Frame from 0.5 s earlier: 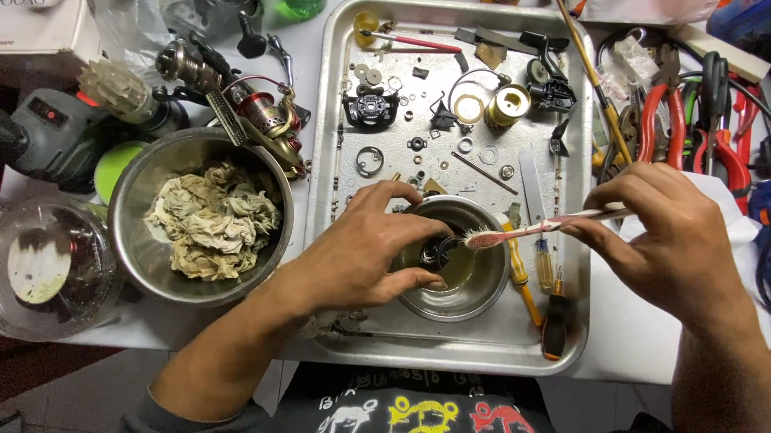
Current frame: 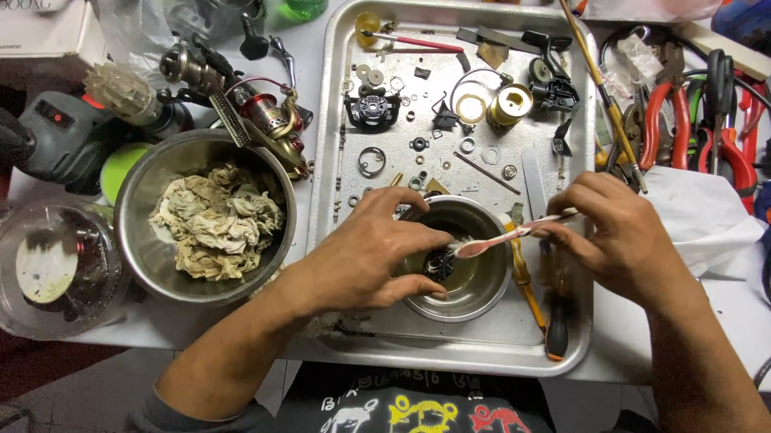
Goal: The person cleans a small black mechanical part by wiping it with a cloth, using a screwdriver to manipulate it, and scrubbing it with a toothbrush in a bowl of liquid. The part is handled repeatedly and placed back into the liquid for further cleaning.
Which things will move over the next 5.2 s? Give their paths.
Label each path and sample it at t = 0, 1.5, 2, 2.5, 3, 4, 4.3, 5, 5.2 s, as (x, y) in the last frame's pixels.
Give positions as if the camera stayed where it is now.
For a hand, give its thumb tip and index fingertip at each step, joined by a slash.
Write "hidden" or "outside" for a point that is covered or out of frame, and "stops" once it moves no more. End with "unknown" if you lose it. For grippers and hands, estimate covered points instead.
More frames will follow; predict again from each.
pink and white toothbrush: (516, 233) (509, 239) (545, 227) (531, 231) (498, 235) (492, 243) (486, 246) (491, 250) (505, 239)
right hand: (533, 232)/(553, 218) (525, 234)/(543, 219) (563, 225)/(585, 210) (550, 227)/(567, 210) (517, 229)/(535, 216) (512, 235)/(524, 217) (504, 242)/(516, 223) (511, 249)/(524, 223) (528, 241)/(544, 213)

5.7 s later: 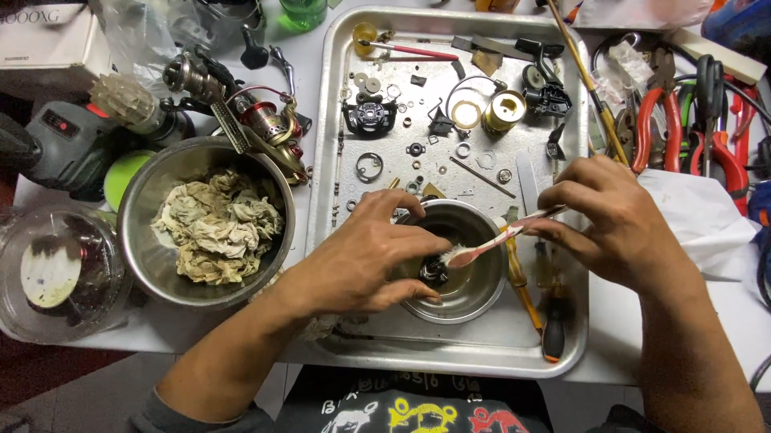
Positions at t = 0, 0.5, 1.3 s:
pink and white toothbrush: (506, 236) (496, 241) (604, 172)
right hand: (525, 233)/(540, 209) (516, 235)/(529, 216) (621, 178)/(625, 178)

